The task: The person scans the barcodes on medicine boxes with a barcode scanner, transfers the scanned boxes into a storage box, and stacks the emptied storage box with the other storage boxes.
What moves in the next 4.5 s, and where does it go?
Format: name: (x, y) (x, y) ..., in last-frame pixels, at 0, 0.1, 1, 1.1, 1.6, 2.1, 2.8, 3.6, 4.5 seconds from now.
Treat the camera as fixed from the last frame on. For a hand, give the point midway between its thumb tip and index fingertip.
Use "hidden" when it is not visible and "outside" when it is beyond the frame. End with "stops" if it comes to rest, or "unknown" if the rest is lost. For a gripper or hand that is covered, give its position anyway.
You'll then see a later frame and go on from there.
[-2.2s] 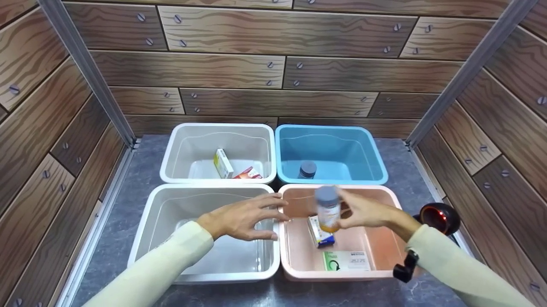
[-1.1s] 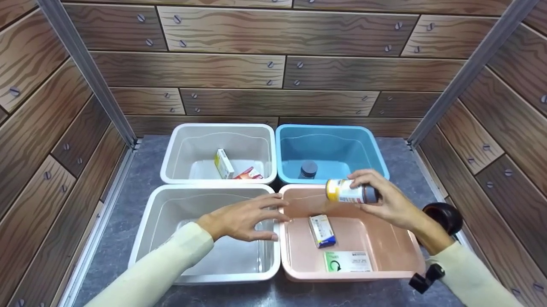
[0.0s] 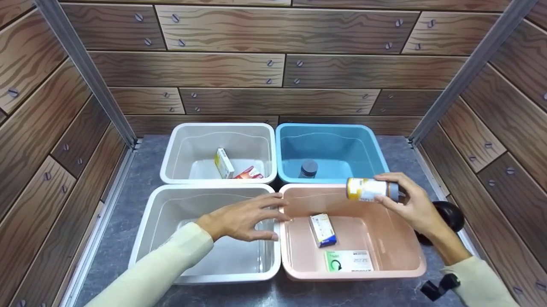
medicine bottle with gray cap and white-yellow label: (371, 190) (373, 190) (397, 194) (407, 191) (428, 217) (425, 232) (425, 231) (428, 223) (366, 141)
right hand: (381, 192) (383, 193) (407, 197) (416, 194) (436, 213) (438, 231) (436, 234) (443, 223) (376, 142)

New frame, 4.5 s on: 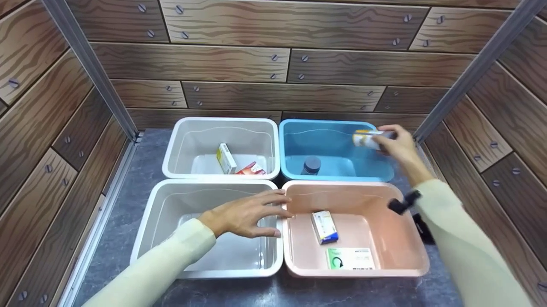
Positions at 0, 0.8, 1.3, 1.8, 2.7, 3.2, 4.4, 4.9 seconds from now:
medicine bottle with gray cap and white-yellow label: (371, 139) (334, 160) stops
white and blue medicine box: (324, 227) (324, 227) (324, 227) (324, 227) (324, 227) (325, 232) (345, 200) (350, 198)
right hand: (381, 140) (353, 146) (337, 160) (319, 204) (325, 234) (328, 234) (354, 202) (363, 201)

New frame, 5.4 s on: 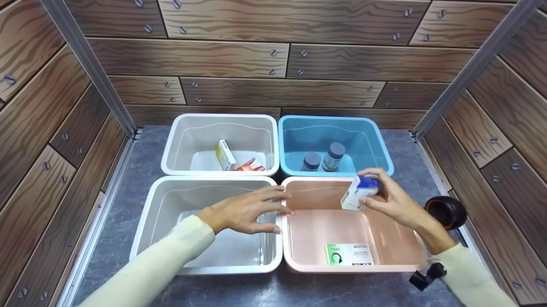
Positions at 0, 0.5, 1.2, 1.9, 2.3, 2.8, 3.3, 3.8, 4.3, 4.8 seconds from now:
white and blue medicine box: (360, 193) (376, 187) (432, 206) (424, 216) (422, 179) (363, 141) (298, 130) (258, 138) (246, 146) (253, 158)
right hand: (365, 190) (381, 187) (436, 207) (431, 216) (429, 180) (368, 143) (304, 134) (266, 140) (257, 147) (273, 160)

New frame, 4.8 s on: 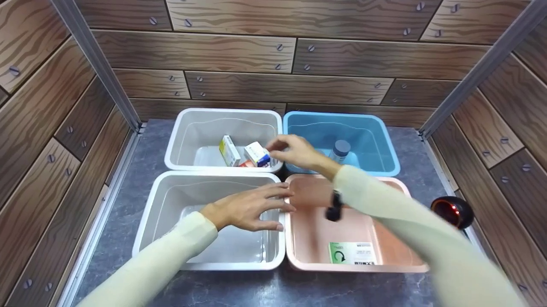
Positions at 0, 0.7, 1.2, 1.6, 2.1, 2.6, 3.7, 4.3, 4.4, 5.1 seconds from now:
white and green medicine box: (352, 253) (352, 253) (352, 253) (357, 253) (343, 212) (353, 200) (435, 209) (430, 223) stops
right hand: (277, 157) (333, 218) (346, 243) (355, 251) (346, 215) (354, 195) (444, 208) (434, 223) stops

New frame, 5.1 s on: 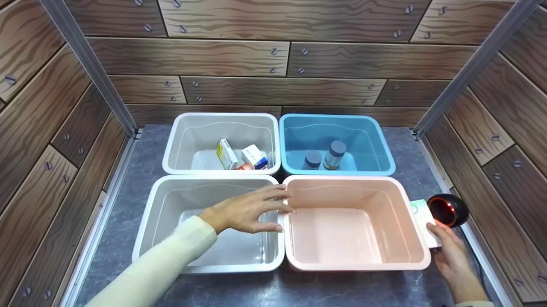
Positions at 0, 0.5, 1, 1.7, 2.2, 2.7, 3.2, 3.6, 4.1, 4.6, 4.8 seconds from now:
white and green medicine box: (426, 224) (428, 212) (418, 158) (308, 118) (253, 133) (236, 142) stops
right hand: (432, 223) (440, 210) (430, 159) (322, 122) (271, 137) (256, 144) (284, 145) (338, 161) (400, 185) (422, 220) (422, 228)

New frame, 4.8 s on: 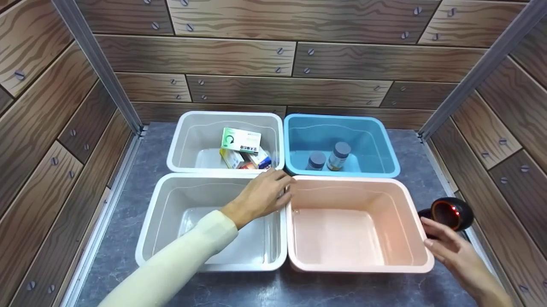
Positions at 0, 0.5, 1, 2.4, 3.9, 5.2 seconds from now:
pink plastic storage box: (356, 224) (356, 225) (366, 217) (277, 176) (206, 211) (213, 221)
left hand: (301, 190) (302, 184) (306, 172) (216, 125) (158, 164) (172, 178)
right hand: (426, 231) (426, 233) (442, 225) (375, 177) (292, 207) (290, 222)

